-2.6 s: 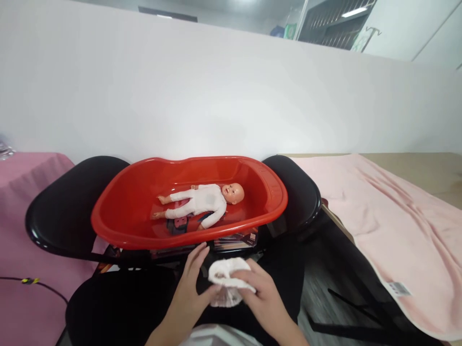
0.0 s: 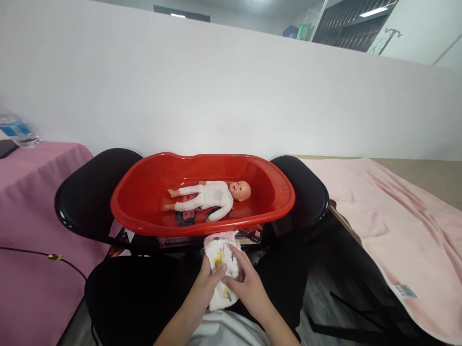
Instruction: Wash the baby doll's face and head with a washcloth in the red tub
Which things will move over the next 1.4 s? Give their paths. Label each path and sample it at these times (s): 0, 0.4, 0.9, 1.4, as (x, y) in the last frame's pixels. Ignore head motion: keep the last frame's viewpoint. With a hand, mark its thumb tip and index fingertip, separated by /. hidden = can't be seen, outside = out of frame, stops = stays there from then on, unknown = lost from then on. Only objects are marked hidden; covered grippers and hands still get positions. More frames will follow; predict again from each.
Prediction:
right hand: (224, 277)/(229, 246) (227, 268)/(233, 260) (230, 261)/(234, 265) (237, 257)/(239, 260)

